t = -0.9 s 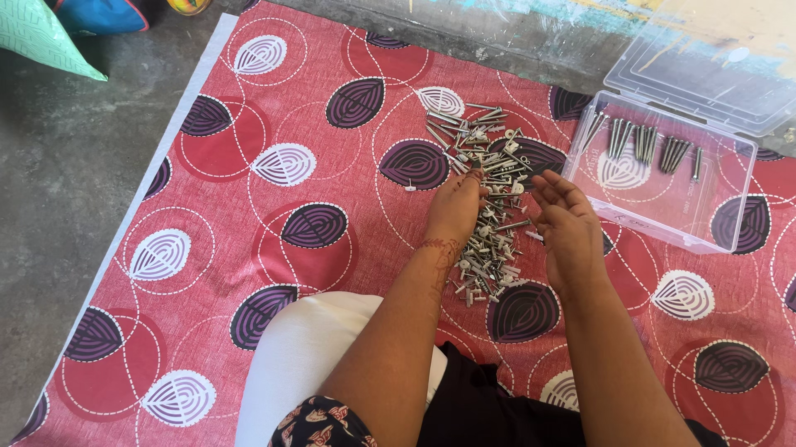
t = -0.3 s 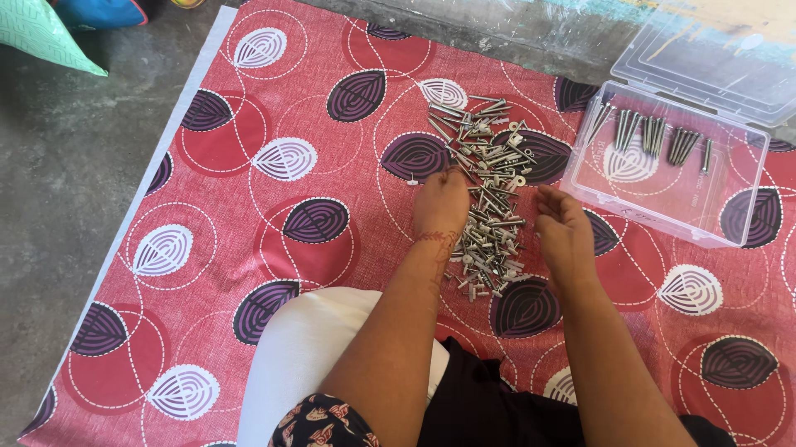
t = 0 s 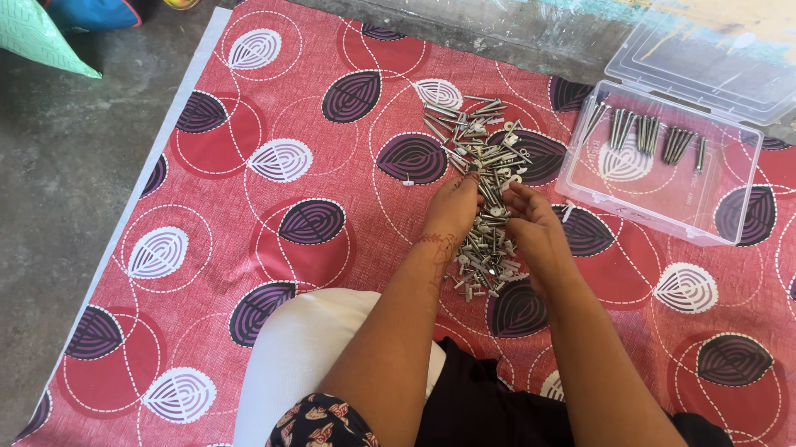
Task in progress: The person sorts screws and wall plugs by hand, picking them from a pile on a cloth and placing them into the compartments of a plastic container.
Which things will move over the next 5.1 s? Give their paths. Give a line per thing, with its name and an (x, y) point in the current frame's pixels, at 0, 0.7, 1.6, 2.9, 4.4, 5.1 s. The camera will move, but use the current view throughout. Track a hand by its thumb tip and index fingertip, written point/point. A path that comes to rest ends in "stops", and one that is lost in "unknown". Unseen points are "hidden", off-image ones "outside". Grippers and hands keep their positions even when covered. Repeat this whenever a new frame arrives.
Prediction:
long silver screw: hidden hidden (492, 172) (494, 163) (629, 165) (738, 101)
left hand: (473, 173)/(481, 195) (464, 157)/(481, 154) (483, 172)/(485, 163) (481, 158)/(492, 149) (609, 162)/(607, 139) (704, 112)/(705, 104)
right hand: (510, 227)/(510, 186) (528, 207)/(531, 157) (493, 193)/(506, 154) (505, 194)/(513, 157) (658, 219)/(655, 149) (786, 160)/(773, 93)

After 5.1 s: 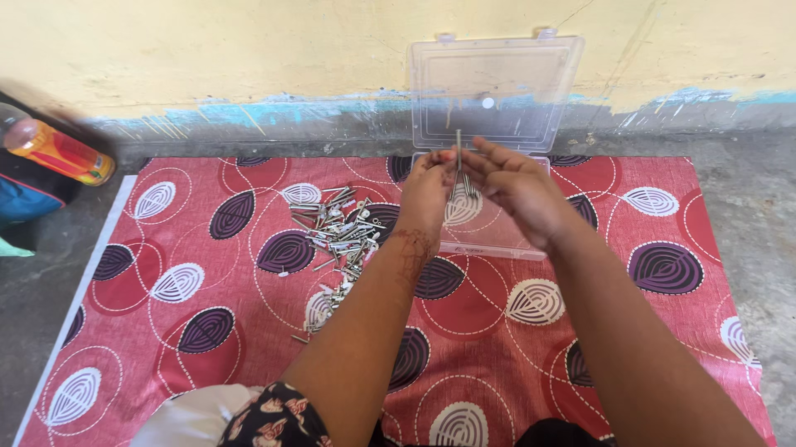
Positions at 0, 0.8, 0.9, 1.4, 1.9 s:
long silver screw: (459, 150) (478, 155) (473, 158) hidden hidden
left hand: (450, 162)/(452, 156) (467, 166)/(474, 162) (466, 172)/(471, 169) (460, 183)/(463, 179) (460, 184)/(462, 175)
right hand: (488, 186)/(478, 139) (502, 174)/(490, 147) (495, 179)/(484, 151) (480, 188)/(473, 162) (484, 187)/(479, 158)

